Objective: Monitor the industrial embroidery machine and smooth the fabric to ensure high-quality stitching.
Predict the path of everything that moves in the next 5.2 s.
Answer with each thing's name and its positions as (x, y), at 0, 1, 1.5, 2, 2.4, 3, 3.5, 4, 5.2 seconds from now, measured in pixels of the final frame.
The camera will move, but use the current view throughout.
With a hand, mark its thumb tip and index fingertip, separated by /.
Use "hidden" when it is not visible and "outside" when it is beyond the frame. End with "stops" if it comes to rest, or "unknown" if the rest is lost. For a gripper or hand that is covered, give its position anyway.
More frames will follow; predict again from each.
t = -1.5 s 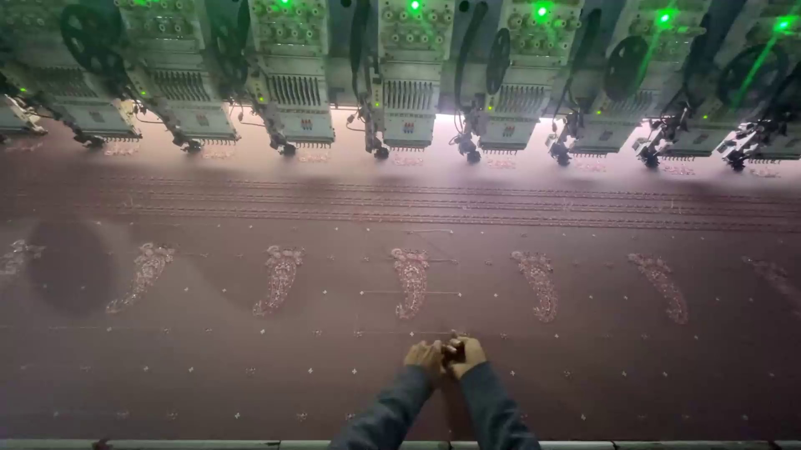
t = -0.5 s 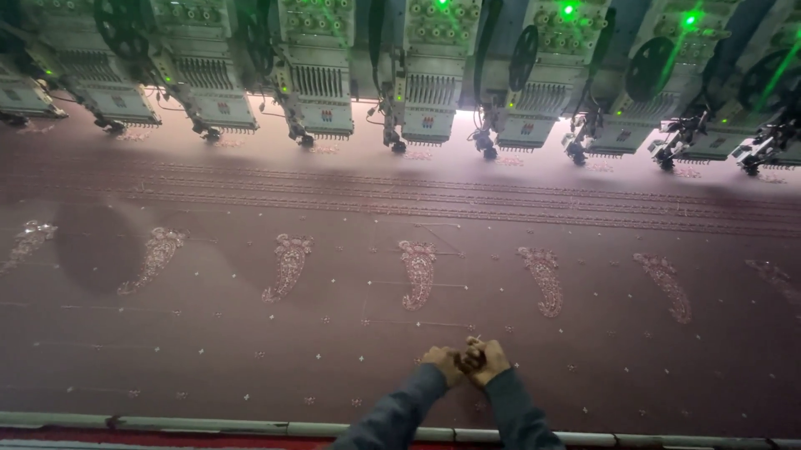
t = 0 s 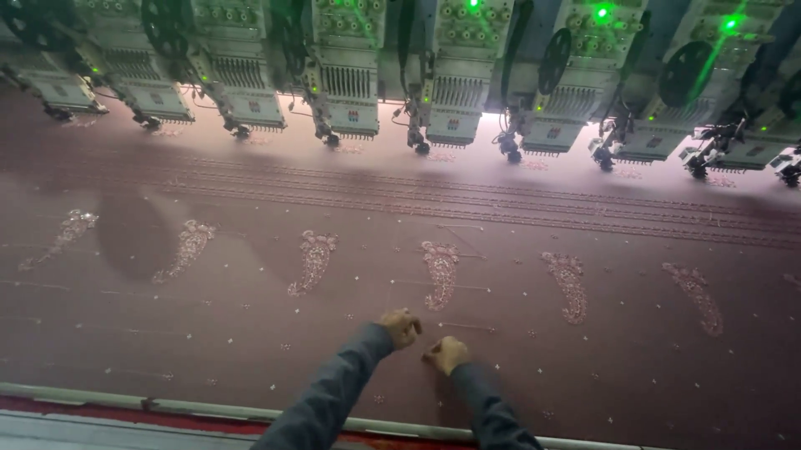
left hand: (415, 335)/(419, 332) (418, 336)/(423, 335) (418, 337)/(431, 335) (427, 347)/(428, 344) (433, 348)/(432, 343) (422, 338)/(419, 339) (408, 350)/(416, 331) (401, 341)/(410, 343) (442, 334)/(448, 341)
right hand: (422, 355)/(429, 355) (420, 343)/(423, 344) (429, 342)/(426, 336) (431, 352)/(425, 347) (443, 357)/(432, 347) (441, 340)/(437, 344) (423, 356)/(432, 351) (420, 359)/(423, 347) (468, 333)/(460, 336)

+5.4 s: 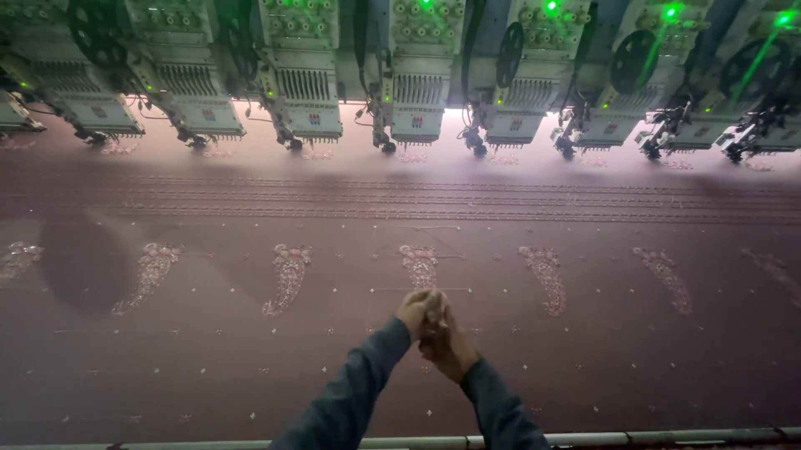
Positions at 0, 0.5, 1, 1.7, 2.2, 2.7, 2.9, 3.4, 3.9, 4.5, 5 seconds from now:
thin pink jump thread: (425, 320) (425, 320) (425, 320) (424, 328) (424, 334) (426, 333) (428, 336) (432, 338) (435, 344) (428, 338) hidden
left hand: (438, 292)/(442, 295) (411, 324)/(414, 334) (413, 347)/(408, 319) (413, 334)/(407, 317) (408, 346)/(408, 342) (418, 339)/(416, 336) (424, 337)/(419, 336) (428, 339)/(416, 339) (423, 356)/(419, 344) (416, 366)/(419, 347) (412, 389)/(420, 384)
right hand: (435, 309)/(421, 325) (440, 308)/(436, 312) (439, 352)/(443, 332) (442, 344)/(436, 325) (439, 342)/(439, 344) (426, 343)/(422, 341) (426, 343)/(428, 344) (427, 350)/(426, 342) (419, 355)/(421, 351) (427, 361)/(421, 353) (435, 342)/(429, 343)

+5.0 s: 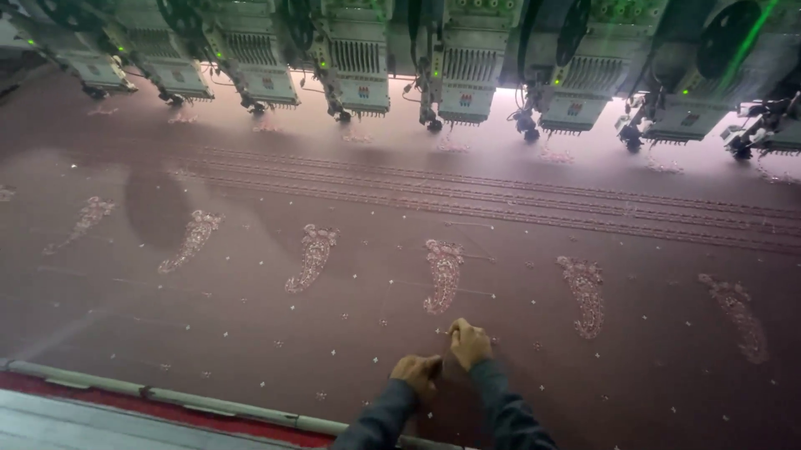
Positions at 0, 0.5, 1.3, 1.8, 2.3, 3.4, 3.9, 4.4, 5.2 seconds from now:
left hand: (428, 376)/(436, 372) (406, 322)/(408, 330) (430, 339)/(429, 333) (449, 333)/(447, 334) (441, 321)/(443, 329) (480, 327)/(486, 324) (481, 336)/(483, 330) (500, 352)/(506, 344) (504, 334)/(516, 333)
right hand: (457, 333)/(451, 333) (437, 356)/(425, 338) (451, 368)/(460, 366) (441, 354)/(457, 344) (449, 351)/(446, 343) (490, 356)/(499, 341) (487, 350)/(490, 328) (508, 348)/(498, 341) (515, 357)/(528, 353)

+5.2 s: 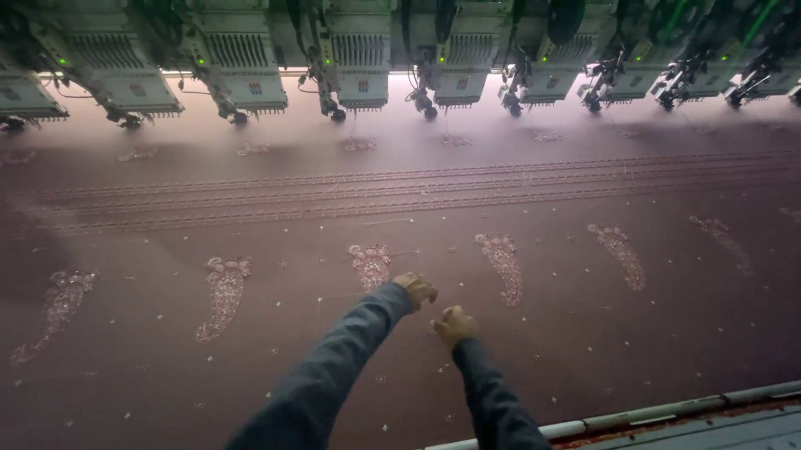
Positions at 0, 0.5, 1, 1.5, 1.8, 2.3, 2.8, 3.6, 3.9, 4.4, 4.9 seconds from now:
thin pink jump thread: (374, 288) (374, 288) (374, 288) (374, 288) (374, 288) (374, 288) (345, 295) (340, 318) (341, 324) (369, 334) hidden
left hand: (420, 302)/(431, 299) (425, 301)/(429, 295) (422, 291)/(422, 286) (414, 329)/(418, 326) (372, 343)/(379, 330) (323, 311)/(324, 317) (341, 308)/(340, 312) (343, 331)/(343, 328) (338, 341)/(335, 331) (361, 348)/(363, 344) (356, 316)/(344, 296)
right hand: (435, 320)/(445, 314) (422, 304)/(429, 314) (426, 306)/(418, 308) (431, 333)/(426, 336) (390, 338)/(385, 339) (349, 321)/(346, 317) (333, 297)/(341, 296) (338, 304)/(330, 303) (343, 316)/(339, 311) (373, 324)/(372, 321) (370, 315)/(387, 291)

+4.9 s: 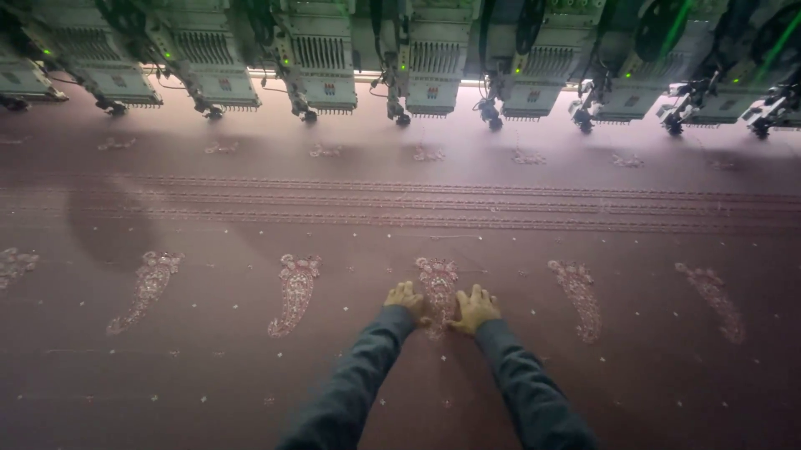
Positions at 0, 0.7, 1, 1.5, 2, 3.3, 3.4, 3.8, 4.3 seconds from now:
left hand: (429, 324)/(417, 301) (437, 322)/(421, 308) (433, 320)/(427, 317) (442, 324)/(429, 316) (446, 329)/(443, 328) (476, 271)/(484, 273) (479, 273)/(485, 273) (477, 282)/(483, 285) (467, 287)/(469, 289)
right hand: (444, 324)/(461, 302) (445, 322)/(436, 292) (455, 327)/(437, 304) (452, 321)/(448, 309) (458, 331)/(448, 324) (475, 280)/(474, 289) (472, 283)/(475, 290) (471, 287)/(470, 295) (467, 291)/(462, 304)

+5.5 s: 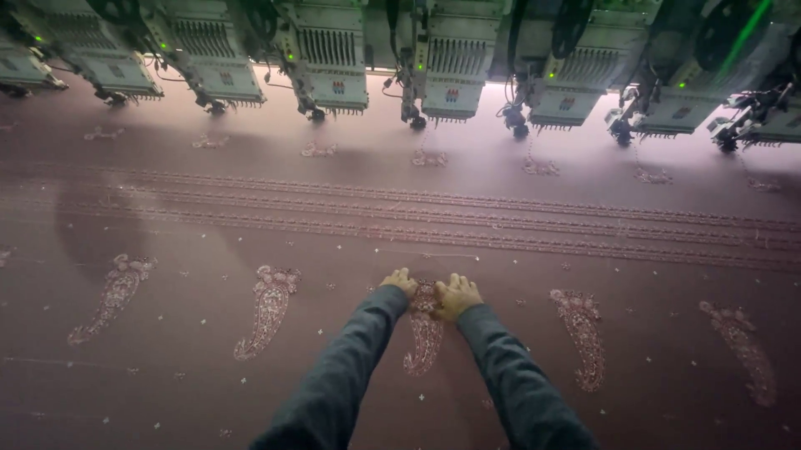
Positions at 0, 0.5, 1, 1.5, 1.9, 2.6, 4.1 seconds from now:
left hand: (417, 304)/(415, 288) (422, 301)/(420, 290) (412, 326)/(403, 321) (390, 313)/(386, 307) (385, 269)/(379, 253) (386, 265)/(382, 257) (427, 266)/(431, 254)
right hand: (433, 313)/(439, 294) (434, 302)/(424, 290) (406, 329)/(400, 320) (410, 332)/(409, 320) (402, 272)/(406, 273) (405, 251)/(408, 246) (439, 271)/(447, 275)

